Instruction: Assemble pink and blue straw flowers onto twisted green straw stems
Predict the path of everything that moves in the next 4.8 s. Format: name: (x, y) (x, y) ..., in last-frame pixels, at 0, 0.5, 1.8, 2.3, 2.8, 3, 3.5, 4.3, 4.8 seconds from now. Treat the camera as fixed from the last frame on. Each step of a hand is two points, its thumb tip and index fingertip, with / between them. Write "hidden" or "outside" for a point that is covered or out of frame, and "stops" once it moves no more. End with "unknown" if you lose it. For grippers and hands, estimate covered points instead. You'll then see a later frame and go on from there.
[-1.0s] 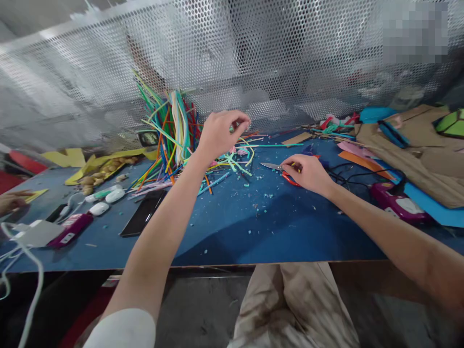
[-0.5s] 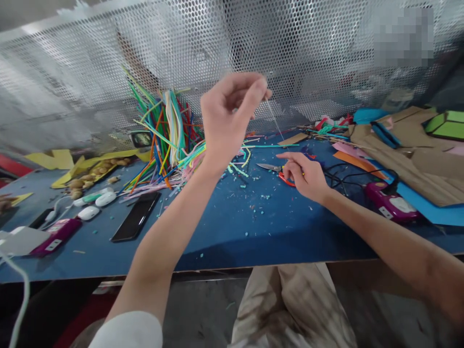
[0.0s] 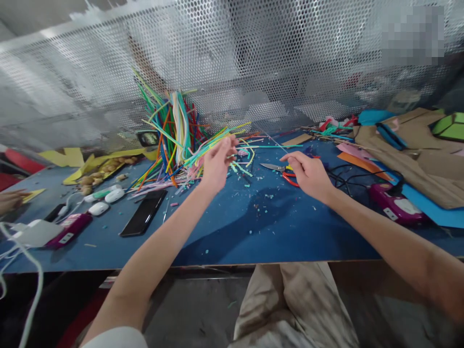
blue hot glue gun: (310, 152) hidden (294, 172) (294, 180) (292, 183) stops
thin green straw stem: (270, 138) hidden (264, 194) stops
left hand: (229, 139)/(233, 138) (200, 128)/(218, 126) (258, 196)/(256, 198) (259, 199)/(254, 202) stops
right hand: (290, 160)/(282, 162) (302, 150)/(293, 152) (295, 174)/(300, 189) (292, 187)/(303, 198) (288, 191)/(303, 200) (287, 192)/(303, 199) (286, 192)/(305, 200) (284, 193)/(301, 199) (284, 195)/(302, 200)

